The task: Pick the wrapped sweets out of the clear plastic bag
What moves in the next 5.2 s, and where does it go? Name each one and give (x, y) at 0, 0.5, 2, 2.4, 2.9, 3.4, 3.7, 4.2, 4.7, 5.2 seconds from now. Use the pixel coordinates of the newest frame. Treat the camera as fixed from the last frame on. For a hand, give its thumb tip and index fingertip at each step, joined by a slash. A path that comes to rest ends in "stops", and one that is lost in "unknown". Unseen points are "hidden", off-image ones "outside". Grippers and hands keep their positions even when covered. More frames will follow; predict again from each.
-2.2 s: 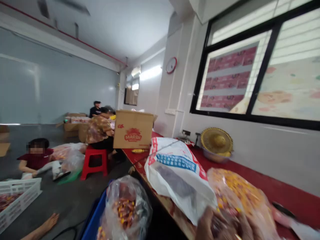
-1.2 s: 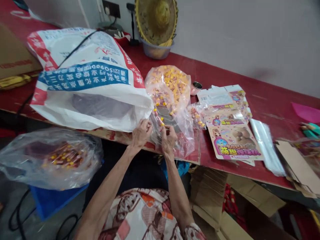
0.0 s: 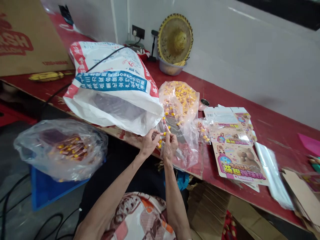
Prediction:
red wrapped sweet with yellow ends: (167, 131) (166, 136) (170, 136) (165, 137) (166, 135) (172, 137) (167, 139) (167, 140) (169, 138) (173, 139)
left hand: (159, 133)/(159, 133) (161, 135)/(162, 136) (162, 126)/(162, 120) (152, 135)/(154, 135) (117, 130)/(119, 126) (160, 131)/(161, 129) (158, 132)/(160, 132) (131, 133)/(134, 132) (139, 128)/(142, 128) (168, 130)/(170, 128)
right hand: (168, 131)/(165, 136) (167, 136)/(164, 134) (169, 135)/(170, 136) (166, 135)/(166, 136) (168, 135)/(168, 136) (173, 137)/(172, 137) (166, 138)/(166, 137) (165, 138)/(165, 138) (172, 138)/(171, 137) (176, 139)/(175, 138)

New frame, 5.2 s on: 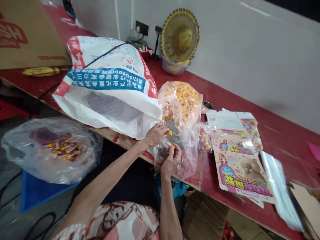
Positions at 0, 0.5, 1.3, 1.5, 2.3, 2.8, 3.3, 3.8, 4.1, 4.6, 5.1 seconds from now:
red wrapped sweet with yellow ends: (170, 145) (168, 145) (167, 146) (167, 145) (166, 147) (165, 148) (165, 146) (164, 147) (162, 145) (159, 144) hidden
left hand: (166, 135)/(168, 133) (160, 139)/(164, 136) (160, 141)/(163, 137) (158, 139)/(163, 136) (155, 145)/(157, 142) (139, 146)/(141, 143) (91, 127)/(95, 124) (129, 110)/(130, 107) (127, 112)/(128, 106) (149, 145)/(149, 143) (150, 148)/(149, 148)

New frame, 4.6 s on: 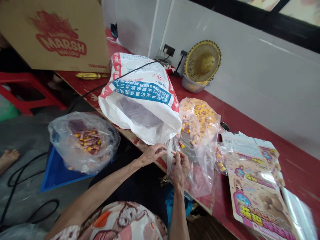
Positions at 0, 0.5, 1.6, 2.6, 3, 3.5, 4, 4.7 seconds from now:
red wrapped sweet with yellow ends: (175, 153) hidden hidden (181, 156) (178, 153) (172, 154) (173, 154) (174, 158)
left hand: (166, 152)/(165, 150) (168, 155)/(165, 155) (171, 154)/(168, 153) (169, 156)/(174, 152) (170, 153)/(176, 150) (168, 153)/(172, 153) stops

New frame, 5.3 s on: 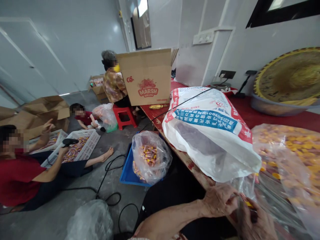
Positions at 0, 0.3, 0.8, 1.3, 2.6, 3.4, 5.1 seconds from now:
red wrapped sweet with yellow ends: (246, 201) (248, 203) (245, 202) (248, 205) (246, 200) (277, 193) (231, 174)
left hand: (237, 201)/(240, 195) (237, 202)/(238, 196) (233, 200)/(236, 196) (229, 198)/(233, 194) (242, 214)/(237, 210) (239, 194)/(246, 196) (218, 182)/(218, 174)
right hand: (243, 201)/(243, 198) (242, 198)/(251, 198) (241, 197)/(248, 198) (245, 200)/(245, 203) (240, 195)/(243, 199) (280, 196)/(278, 196) (239, 172)/(229, 175)

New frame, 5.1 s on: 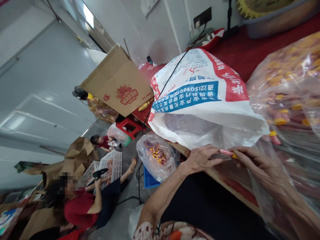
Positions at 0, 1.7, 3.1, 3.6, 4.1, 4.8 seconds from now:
red wrapped sweet with yellow ends: (229, 154) (275, 179) hidden (269, 178) (268, 171) (257, 174)
left hand: (225, 163)/(224, 153) (276, 170)/(266, 170) (285, 174)/(275, 175) (291, 183)/(273, 176) (274, 172)/(266, 169) (273, 176)/(264, 174)

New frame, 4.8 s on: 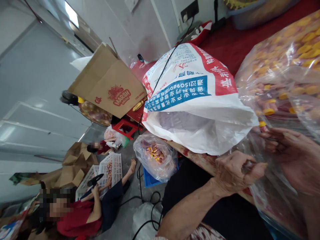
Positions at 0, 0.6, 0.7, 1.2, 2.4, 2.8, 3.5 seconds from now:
red wrapped sweet with yellow ends: (250, 165) (248, 165) (248, 166) (258, 168) hidden hidden hidden
left hand: (264, 165)/(256, 164) (265, 165)/(252, 161) (266, 166)/(253, 161) (279, 170)/(263, 166) (259, 163)/(261, 159) (259, 160)/(265, 157) (252, 152)/(262, 155)
right hand: (275, 137)/(271, 132) (276, 136)/(270, 131) (276, 136)/(270, 131) (276, 136)/(273, 131) (277, 134)/(271, 131) (277, 132)/(269, 130) (274, 129)/(274, 129)

